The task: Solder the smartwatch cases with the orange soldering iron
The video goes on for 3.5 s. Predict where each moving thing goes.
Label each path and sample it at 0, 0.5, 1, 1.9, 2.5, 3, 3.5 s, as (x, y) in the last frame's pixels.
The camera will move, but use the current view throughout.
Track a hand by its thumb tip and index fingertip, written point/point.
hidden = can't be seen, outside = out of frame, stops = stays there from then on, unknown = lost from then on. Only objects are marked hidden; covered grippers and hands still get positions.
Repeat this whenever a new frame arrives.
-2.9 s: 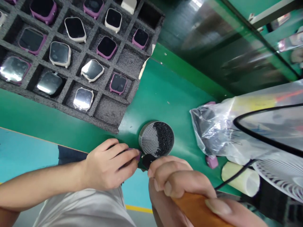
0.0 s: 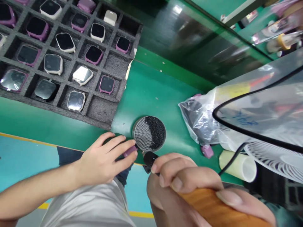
orange soldering iron (electric driver): hidden hidden (187, 189) outside outside outside (289, 206)
purple smartwatch case: (130, 151) (130, 153) (130, 153) (125, 95) (129, 27) stops
white smartwatch case: (110, 17) (110, 17) (110, 17) (110, 17) hidden hidden (123, 139)
left hand: (126, 160)/(135, 153) (131, 162)/(136, 154) (131, 161)/(134, 153) (132, 95)/(127, 91) (121, 12)/outside (125, 8)/outside (112, 148)/(129, 140)

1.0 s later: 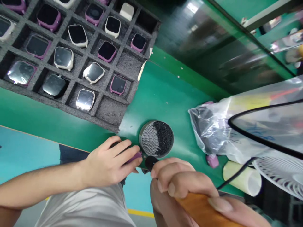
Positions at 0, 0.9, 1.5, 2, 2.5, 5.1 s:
orange soldering iron (electric driver): (208, 212) hidden hidden hidden outside (213, 217)
purple smartwatch case: (134, 156) (139, 98) (147, 23) stops
white smartwatch case: (126, 11) (126, 11) hidden hidden (131, 144) (132, 152)
left hand: (136, 166)/(140, 158) (150, 100)/(143, 94) (138, 4)/outside (144, 1)/outside (119, 153)/(138, 145) (135, 160)/(136, 155)

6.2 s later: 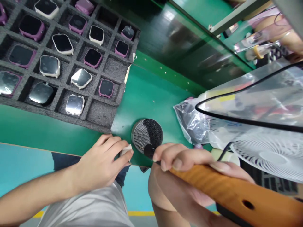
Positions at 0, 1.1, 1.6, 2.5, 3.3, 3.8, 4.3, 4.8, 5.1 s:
orange soldering iron (electric driver): (237, 195) (189, 188) (236, 201) (230, 185) (209, 192) (209, 183) (194, 188) (221, 191) (241, 193)
left hand: (127, 160)/(132, 152) (128, 160)/(132, 152) (121, 162)/(133, 150) (122, 157)/(132, 150) (122, 158)/(131, 150) (119, 159)/(131, 151) (120, 158)/(131, 151) (123, 157)/(130, 151) (117, 160)/(131, 151)
right hand: outside/(215, 167) outside/(165, 168) outside/(215, 170) outside/(211, 161) (220, 196)/(204, 174) (228, 219)/(197, 162) (201, 209)/(190, 179) unknown

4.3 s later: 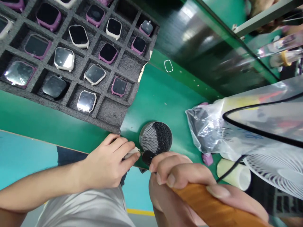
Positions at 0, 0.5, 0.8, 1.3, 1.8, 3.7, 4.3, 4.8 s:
orange soldering iron (electric driver): (220, 209) (257, 219) (285, 226) (274, 210) outside hidden hidden hidden
white smartwatch case: (133, 152) (132, 153) (132, 153) (134, 152) (134, 152) (125, 5) (123, 7) (123, 7)
purple smartwatch case: (104, 1) (104, 1) (104, 1) (104, 1) (104, 1) hidden outside (114, 54)
left hand: (127, 161)/(138, 154) (129, 160)/(137, 154) (122, 162)/(138, 154) (132, 162)/(139, 157) (133, 162)/(139, 155) (126, 19)/(133, 19) outside (128, 142)/(136, 135)

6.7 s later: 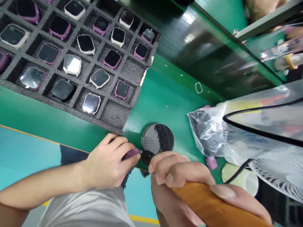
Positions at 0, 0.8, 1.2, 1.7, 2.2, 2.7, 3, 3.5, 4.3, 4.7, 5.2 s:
orange soldering iron (electric driver): (213, 209) (297, 214) (281, 203) (288, 219) (251, 214) (232, 213) (228, 214) (302, 214) (264, 224) (246, 217) (224, 220)
left hand: (132, 161)/(139, 155) (125, 157)/(141, 155) (134, 162)/(138, 153) (134, 163)/(140, 155) (135, 164)/(140, 156) (136, 163)/(140, 155) (137, 164)/(139, 155) (130, 163)/(139, 153) (129, 160)/(140, 153) stops

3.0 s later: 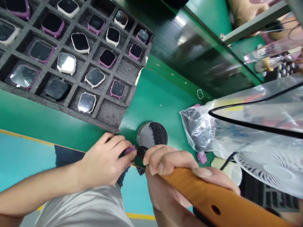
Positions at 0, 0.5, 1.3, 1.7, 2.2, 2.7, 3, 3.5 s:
orange soldering iron (electric driver): (213, 199) (273, 195) (243, 206) (228, 201) (210, 204) (266, 195) (257, 190) (260, 193)
left hand: (133, 161)/(135, 153) (126, 161)/(135, 151) (126, 157)/(136, 151) (125, 157)/(136, 151) (126, 156)/(135, 151) (119, 156)/(135, 151) (127, 155)/(135, 149) (131, 160)/(137, 151)
right hand: outside/(204, 173) (297, 226)/(245, 164) outside/(229, 179) outside/(219, 178) (215, 217)/(200, 179) outside/(238, 166) (275, 220)/(229, 160) outside/(235, 166)

